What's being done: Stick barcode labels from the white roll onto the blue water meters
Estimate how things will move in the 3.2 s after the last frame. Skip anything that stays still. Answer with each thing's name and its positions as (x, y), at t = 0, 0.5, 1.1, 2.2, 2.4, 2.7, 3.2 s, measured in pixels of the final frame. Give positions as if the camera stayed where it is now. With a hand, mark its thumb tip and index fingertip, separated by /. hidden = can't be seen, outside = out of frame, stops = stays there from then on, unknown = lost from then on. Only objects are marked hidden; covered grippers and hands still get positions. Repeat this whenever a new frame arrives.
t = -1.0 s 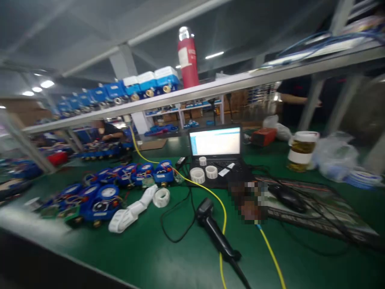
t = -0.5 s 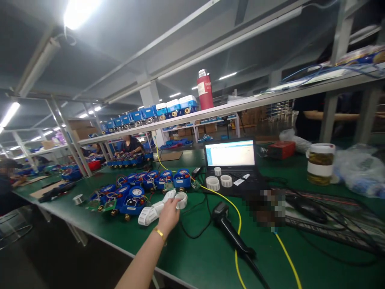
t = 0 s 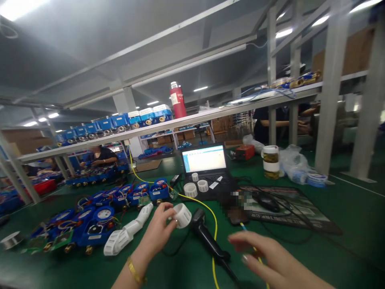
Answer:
white barcode label roll: (182, 215) (208, 239) (209, 209) (190, 194) stops
loose white barcode label strip: (128, 232) (128, 232) (128, 232) (128, 232) (128, 232) (132, 231) (144, 245)
left hand: (174, 222)/(178, 222) (202, 239)/(206, 239) (194, 214)/(203, 209) (178, 214)/(179, 205) (169, 214)/(167, 204) (127, 237)/(107, 234) (141, 254)/(133, 252)
right hand: (233, 248)/(221, 230) (217, 239)/(201, 222) (206, 209)/(208, 209) (185, 193)/(185, 190) (184, 215)/(183, 211) (181, 223)/(179, 220) (175, 251)/(170, 246)

